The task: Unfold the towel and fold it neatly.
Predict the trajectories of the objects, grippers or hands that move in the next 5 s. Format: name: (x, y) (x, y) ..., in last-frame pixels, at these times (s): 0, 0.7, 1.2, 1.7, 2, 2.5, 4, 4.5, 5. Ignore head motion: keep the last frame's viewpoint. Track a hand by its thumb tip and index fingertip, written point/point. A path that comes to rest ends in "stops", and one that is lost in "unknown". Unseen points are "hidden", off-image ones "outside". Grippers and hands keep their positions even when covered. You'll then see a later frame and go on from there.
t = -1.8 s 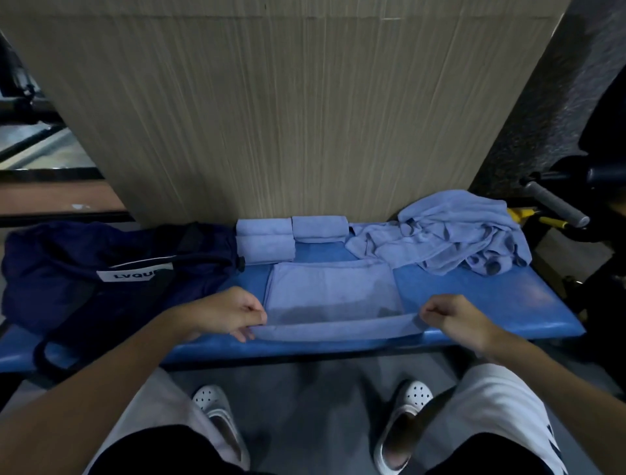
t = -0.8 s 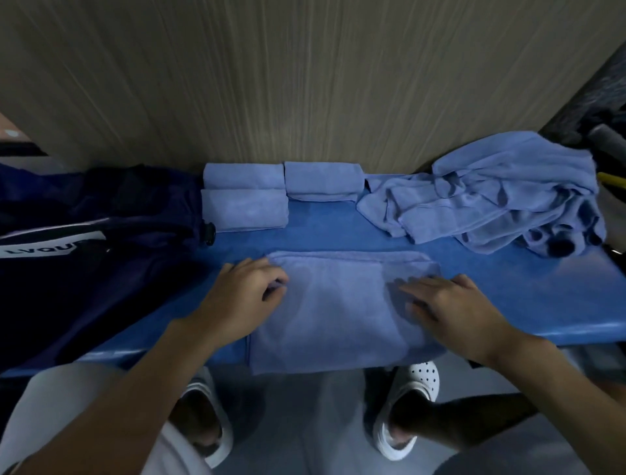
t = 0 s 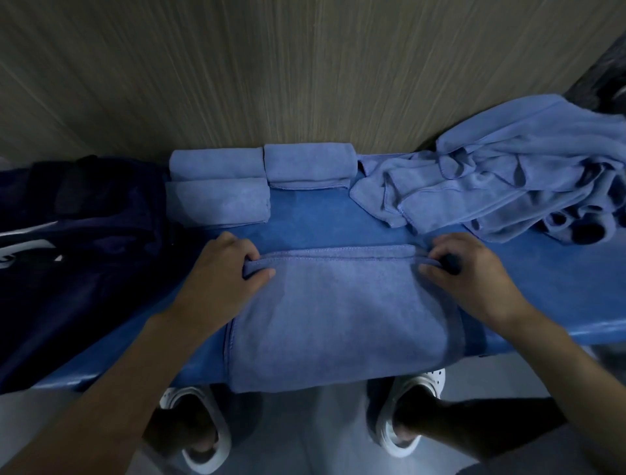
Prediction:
light blue towel: (342, 317) (343, 318) (348, 315) (390, 344) (465, 360) (592, 382) (474, 417) (446, 161) (363, 360)
left hand: (269, 271)/(255, 268) (262, 274)/(248, 276) (264, 270)/(246, 275) (241, 253)/(231, 257) (205, 211)/(195, 192) unknown
right hand: (421, 271)/(431, 271) (417, 267)/(428, 269) (438, 252)/(441, 251) outside/(580, 249) outside unknown

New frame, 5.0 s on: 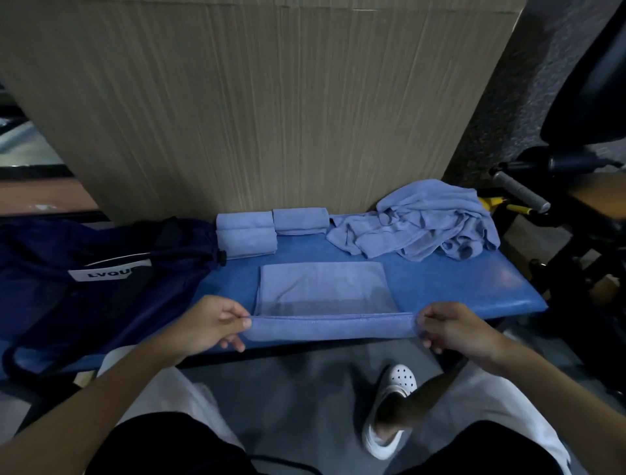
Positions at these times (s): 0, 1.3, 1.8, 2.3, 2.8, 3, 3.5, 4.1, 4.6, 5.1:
left hand: (249, 322)/(248, 324) (257, 316)/(256, 318) (265, 273)/(264, 278) (271, 266)/(272, 270) (273, 278)/(265, 268) (275, 294)/(267, 283) (270, 301)/(265, 287) (277, 273)/(275, 266) (325, 299)/(325, 275) (302, 293)/(295, 266)
right hand: (419, 322)/(421, 332) (425, 320)/(427, 325) (409, 276)/(407, 285) (390, 262)/(388, 269) (386, 278)/(392, 265) (385, 278)/(393, 266) (385, 279)/(391, 265) (387, 286)/(394, 271) (361, 275)/(363, 262) (360, 282)/(366, 272)

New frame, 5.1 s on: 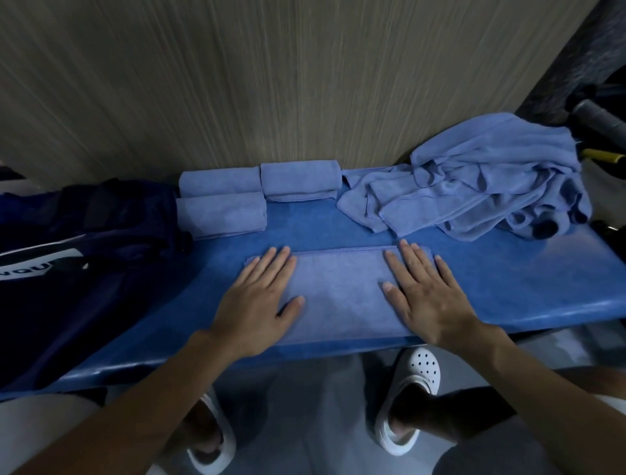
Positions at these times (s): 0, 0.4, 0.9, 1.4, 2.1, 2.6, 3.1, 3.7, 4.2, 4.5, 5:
light blue towel: (342, 295) (349, 292) (338, 294) (323, 313) (323, 307) (323, 303) (325, 303) (326, 314) stops
left hand: (301, 295)/(292, 252) (335, 290)/(336, 252) (307, 296)/(293, 258) (305, 303)/(311, 283) (292, 257)/(274, 256) (285, 250)/(286, 241) (289, 243)/(291, 228) (278, 281)/(286, 276) (279, 285)/(287, 280) (297, 275)/(283, 278) (297, 282)/(297, 246)
right hand: (387, 279)/(393, 257) (369, 285)/(374, 267) (390, 298)/(407, 293) (360, 294)/(373, 284) (344, 253)/(360, 235) (342, 249)/(347, 248) (346, 244)/(346, 229) (367, 277)/(354, 265) (356, 282)/(353, 272) (351, 266)/(360, 276) (346, 289)/(351, 254)

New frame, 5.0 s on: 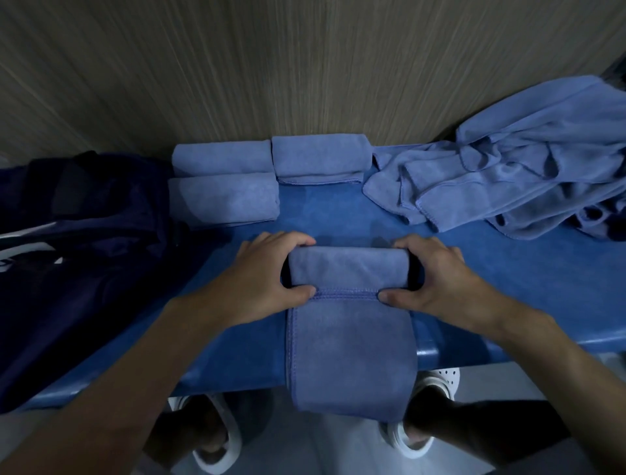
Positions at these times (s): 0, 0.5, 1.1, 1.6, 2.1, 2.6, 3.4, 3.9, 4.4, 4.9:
light blue towel: (350, 326) (349, 312) (346, 328) (345, 325) (339, 275) (342, 299) (330, 260) (322, 195) (324, 192) (315, 190)
left hand: (317, 287)/(317, 242) (308, 264)/(313, 220) (320, 286)/(315, 300) (322, 309)/(323, 259) (308, 271)/(314, 243) (325, 298)/(330, 271) (266, 201)/(269, 205) (284, 204)/(288, 176) (291, 199)/(285, 185) (449, 160)/(427, 172)
right hand: (378, 297)/(385, 253) (370, 271)/(386, 245) (381, 295)/(395, 286) (377, 314)/(372, 251) (370, 280)/(378, 245) (364, 337)/(385, 307) (355, 282)/(353, 243) (345, 208)/(348, 179) (348, 207)/(358, 175) (585, 197)/(595, 189)

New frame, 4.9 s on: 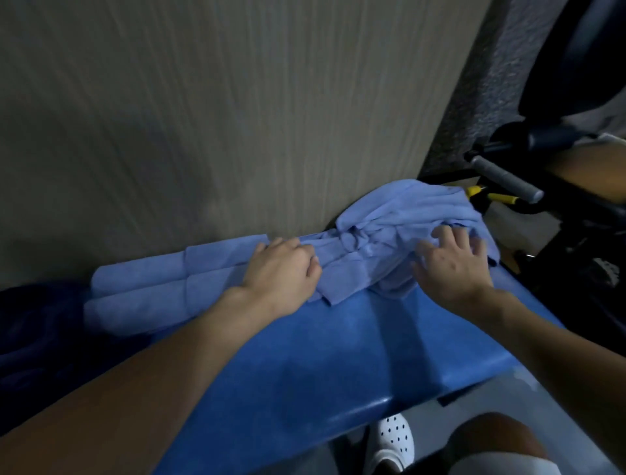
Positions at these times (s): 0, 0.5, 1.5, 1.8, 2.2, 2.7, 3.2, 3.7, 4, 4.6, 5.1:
light blue towel: hidden (412, 239) (412, 239) (434, 273) (425, 273) (382, 278) (331, 303) (326, 347) (327, 341) (303, 325) (286, 342)
left hand: (312, 254)/(303, 263) (394, 248)/(387, 253) (460, 289)/(451, 266) (426, 305)/(422, 302) (434, 295)/(428, 300) (330, 309)/(335, 317) (276, 282)/(268, 309) (319, 381)/(298, 375) (301, 362)/(299, 377) (270, 306)/(277, 322) (194, 279)/(208, 296)
right hand: (420, 262)/(427, 255) (441, 251)/(440, 228) (485, 309)/(468, 271) (481, 300)/(456, 288) (477, 318)/(447, 291) (405, 302)/(410, 299) (389, 308)/(383, 309) (334, 374)/(330, 360) (312, 374)/(326, 340) (332, 327)/(345, 347) (367, 302)/(335, 301)

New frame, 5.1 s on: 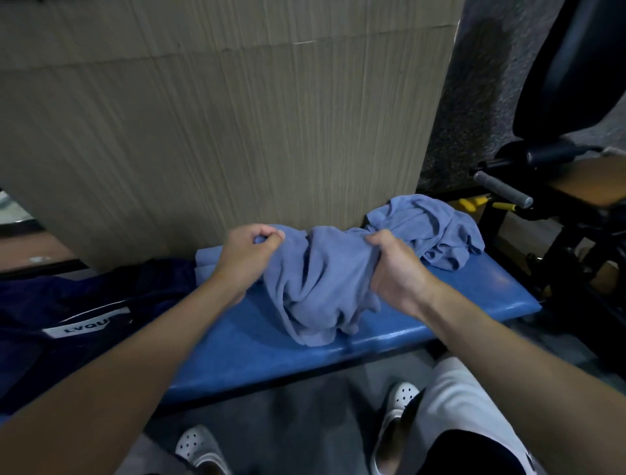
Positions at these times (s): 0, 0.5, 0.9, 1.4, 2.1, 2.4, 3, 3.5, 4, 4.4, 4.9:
light blue towel: (321, 281) (302, 275) (297, 255) (281, 270) (293, 252) (300, 252) (288, 258) (295, 252) (301, 248) (306, 228) (306, 318)
left hand: (278, 231)/(284, 240) (210, 229)/(228, 213) (199, 190)/(200, 189) (196, 206)/(194, 181) (188, 196)/(187, 179) (188, 195)/(189, 186) (191, 206)/(192, 186) (193, 205)/(191, 190) (208, 186)/(199, 187) (215, 221)/(208, 220) (243, 342)/(242, 349)
right hand: (360, 239)/(346, 242) (382, 218)/(394, 210) (389, 183)/(404, 177) (370, 218)/(364, 197) (375, 200)/(378, 180) (385, 180)/(390, 184) (379, 191)/(381, 180) (390, 183)/(391, 187) (394, 178)/(395, 180) (402, 206)/(401, 205) (393, 343)/(391, 344)

